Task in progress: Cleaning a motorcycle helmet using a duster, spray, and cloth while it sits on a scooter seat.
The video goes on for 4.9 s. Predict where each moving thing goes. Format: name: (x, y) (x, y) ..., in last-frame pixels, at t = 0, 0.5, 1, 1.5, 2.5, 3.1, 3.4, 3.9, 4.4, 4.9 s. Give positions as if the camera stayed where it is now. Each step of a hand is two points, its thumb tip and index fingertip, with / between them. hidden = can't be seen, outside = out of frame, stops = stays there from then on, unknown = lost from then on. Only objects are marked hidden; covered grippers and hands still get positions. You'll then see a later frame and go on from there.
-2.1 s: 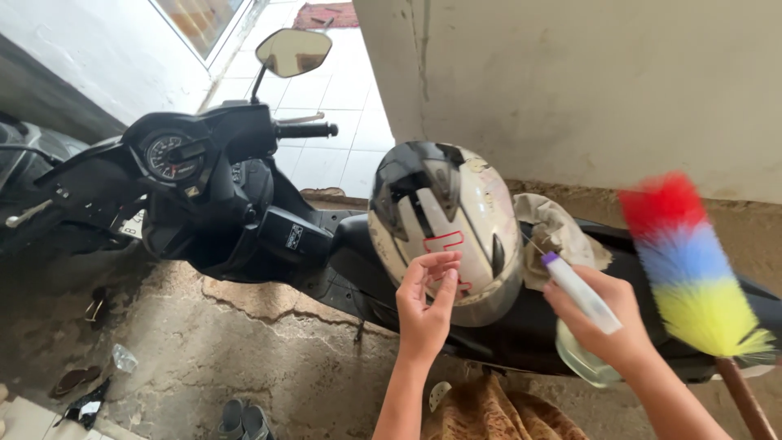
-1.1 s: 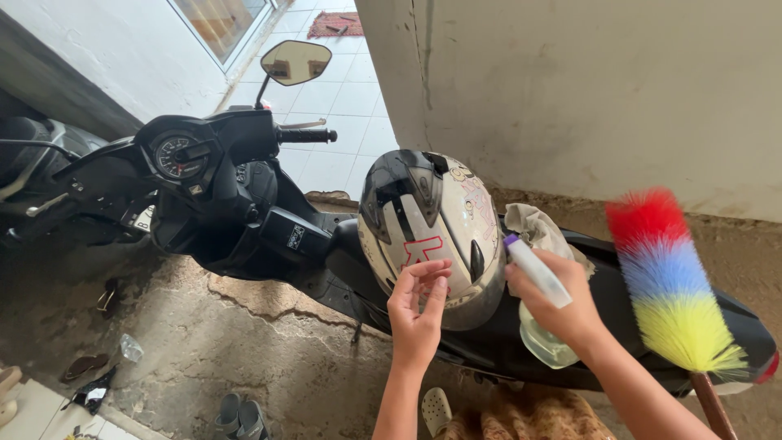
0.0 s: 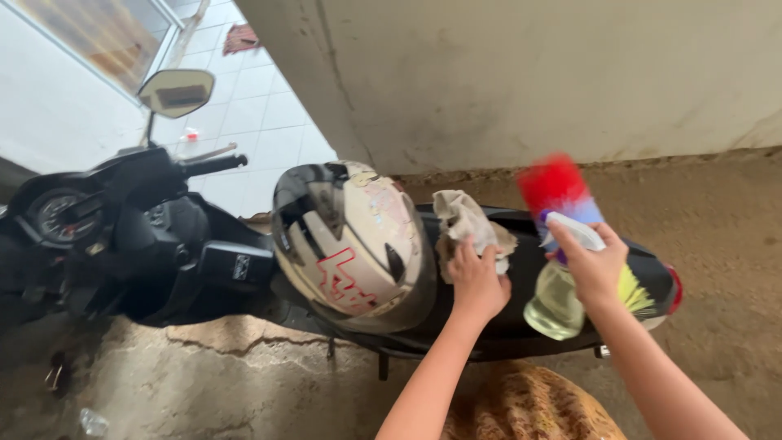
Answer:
clear spray bottle with white and purple trigger: (560, 284) (545, 281) (542, 280) (527, 268) stops
stained beige cloth: (472, 230) (474, 242) (486, 240) (450, 237) (334, 176) (320, 176) (330, 175) (348, 180) (330, 178) (317, 181)
white and black motorcycle helmet: (352, 247) (352, 247) (352, 247) (352, 247) (350, 235) (342, 233) stops
left hand: (507, 279)/(501, 252) (475, 254)/(475, 249) (460, 229)/(461, 229) (410, 261)/(394, 253) (332, 237)/(277, 203) (330, 241)/(272, 207) (328, 240)/(273, 209) (325, 238)/(274, 210) (329, 238)/(278, 210) (322, 238)/(273, 212)
right hand: (556, 223)/(567, 231) (543, 240)/(576, 227) (538, 233)/(530, 229) (466, 206)/(459, 197) (342, 223)/(312, 217) (331, 210)/(306, 212) (328, 186)/(314, 188) (335, 178)/(311, 177) (348, 210)/(321, 209) (346, 222)/(315, 215)

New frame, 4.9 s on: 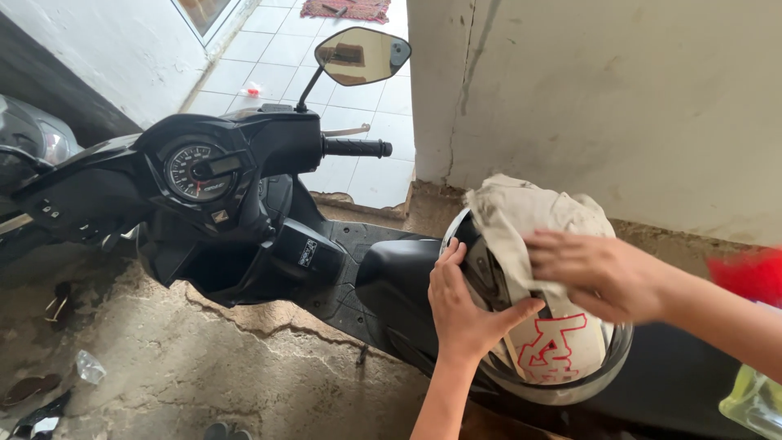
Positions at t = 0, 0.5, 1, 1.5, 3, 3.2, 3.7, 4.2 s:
stained beige cloth: (540, 229) (523, 210) (555, 233) outside (587, 330) (584, 332) (591, 365) (597, 362)
white and black motorcycle helmet: (535, 299) (538, 299) (540, 300) (542, 290) (548, 289) (549, 291) (547, 288) (543, 295)
left hand: (542, 305)/(461, 248) (541, 305)/(460, 247) (541, 304)/(461, 245) (540, 297)/(461, 239) (478, 199)/(480, 206) stops
right hand: (576, 292)/(534, 272) (571, 245)/(532, 225) (655, 301)/(616, 289) (774, 279)/(776, 241) (509, 296)/(511, 254) (509, 316)/(504, 276) (527, 379)/(511, 337) (537, 293)/(528, 248)

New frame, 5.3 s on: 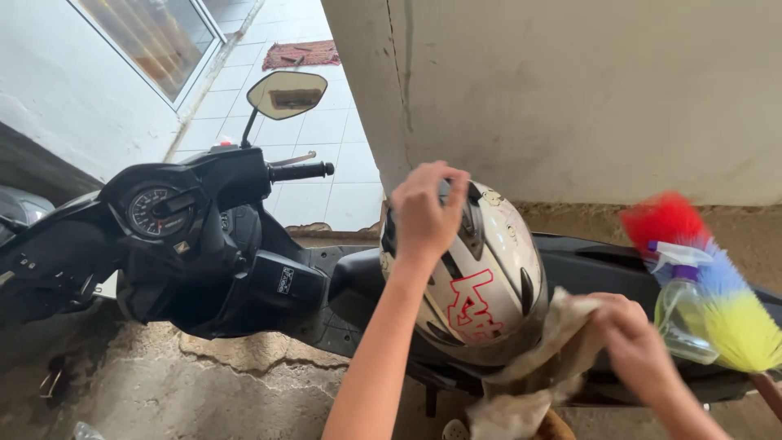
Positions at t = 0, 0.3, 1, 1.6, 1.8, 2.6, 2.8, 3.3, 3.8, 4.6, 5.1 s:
stained beige cloth: (547, 367) (607, 313) (537, 287) (516, 236) (508, 239) (501, 216) (491, 214) (480, 210) (510, 217) (511, 224) (516, 224)
white and black motorcycle helmet: (467, 271) (471, 271) (464, 252) (460, 243) (461, 242) (463, 245) (462, 245) (455, 249) (458, 255) (456, 262) (455, 262)
left hand: (457, 172)/(447, 173) (485, 171)/(477, 172) (443, 176)/(444, 169) (446, 173)/(415, 156) (451, 183)/(415, 158) (437, 202)/(392, 163) (419, 201)/(382, 166) (431, 199)/(389, 163) (408, 201)/(381, 169) (413, 196)/(386, 169) (413, 194)/(388, 169)
right hand: (599, 319)/(589, 311) (654, 236)/(621, 229) (498, 321)/(484, 284) (472, 236)/(459, 202) (457, 205)/(443, 185) (438, 215)/(436, 209) (472, 238)/(454, 219) (454, 207)/(439, 197) (471, 179)/(454, 159) (459, 188)/(446, 176) (478, 183)/(456, 180)

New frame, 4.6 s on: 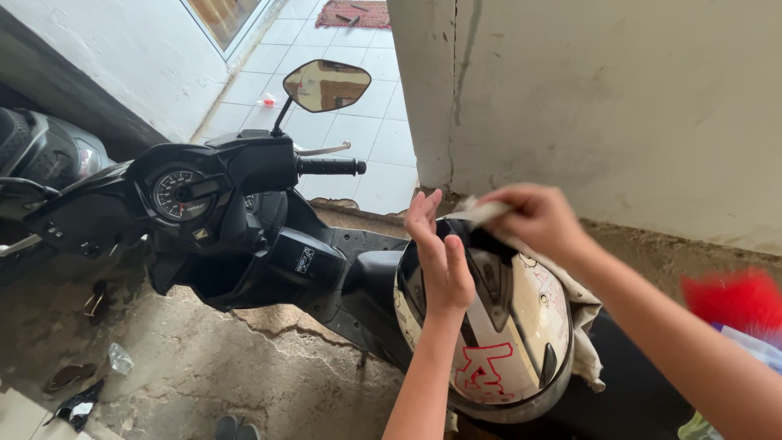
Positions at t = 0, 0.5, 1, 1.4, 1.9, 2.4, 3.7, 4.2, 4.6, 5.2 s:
stained beige cloth: (552, 271) (558, 271) (536, 261) (523, 251) (566, 247) (558, 309) (550, 309) (566, 295) (565, 281) (564, 282)
left hand: (446, 238)/(419, 193) (447, 236)/(422, 193) (439, 239)/(418, 193) (446, 236)/(424, 192) (469, 234)/(457, 200) (477, 225)/(474, 217) (500, 212)/(486, 223) (507, 217)/(487, 222) (497, 209)/(484, 220) (504, 213)/(485, 217)
right hand: (498, 219)/(485, 203) (521, 216)/(496, 208) (508, 265)/(477, 255) (505, 253)/(492, 242) (588, 216)/(573, 212) (548, 380)/(523, 348) (525, 375)/(494, 336) (530, 309)/(520, 270) (544, 282)/(543, 271) (543, 276)/(538, 267)

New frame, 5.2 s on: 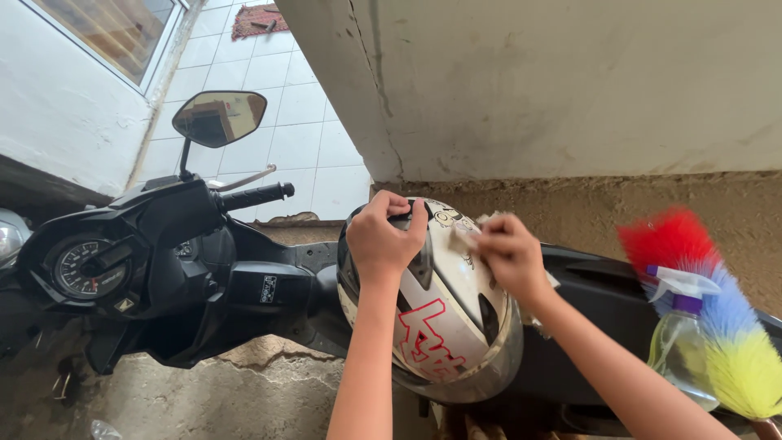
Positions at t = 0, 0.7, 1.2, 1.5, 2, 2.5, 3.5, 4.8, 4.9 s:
stained beige cloth: (499, 251) (533, 278) (521, 260) (518, 261) (532, 283) (536, 273) (521, 290) (321, 378) (318, 375)
left hand: (418, 199)/(404, 208) (431, 197)/(413, 204) (465, 221)/(420, 195) (463, 218)/(418, 193) (457, 212)/(417, 189) (462, 208)/(414, 189) (434, 211)/(410, 175) (281, 366)/(295, 342) (293, 349)/(309, 331)
right hand: (479, 249)/(471, 242) (536, 282)/(532, 275) (490, 252)/(495, 246) (486, 273)/(493, 251) (513, 314)/(514, 311) (528, 306)/(508, 296) (500, 352)/(473, 348) (383, 220)/(381, 214) (383, 219)/(383, 214)

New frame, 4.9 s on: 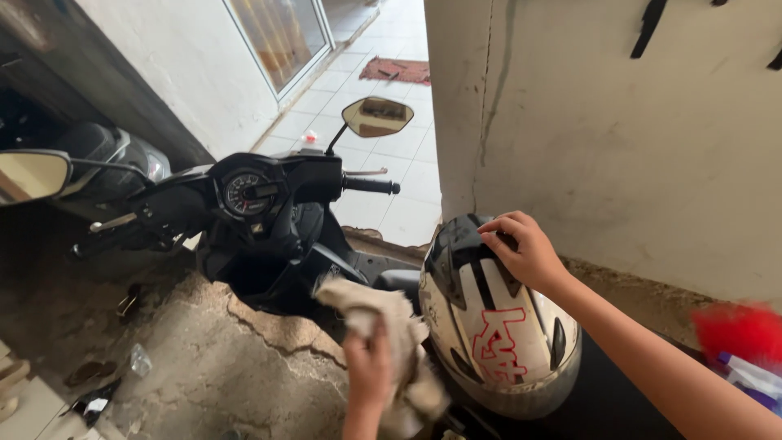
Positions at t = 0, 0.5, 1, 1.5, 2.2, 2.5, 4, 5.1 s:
stained beige cloth: (389, 348) (419, 363) (409, 307) (420, 334) (485, 354) (444, 365) (503, 292) (489, 321)
white and black motorcycle helmet: (500, 314) (499, 315) (501, 316) (499, 312) (498, 312) (497, 313) (573, 343) (590, 338)
left hand: (378, 317)/(389, 311) (416, 344)/(402, 340) (424, 331)/(388, 327) (420, 309)/(429, 324) (538, 425)/(530, 413) (467, 428)/(461, 427) (551, 290)/(549, 299) (524, 354)/(527, 344)
right hand: (485, 236)/(484, 233) (487, 243)/(484, 241) (489, 245)/(485, 244) (490, 241)/(485, 240) (490, 241)/(483, 248) (492, 237)/(486, 242) (650, 349)/(652, 330) (667, 270)/(651, 251)

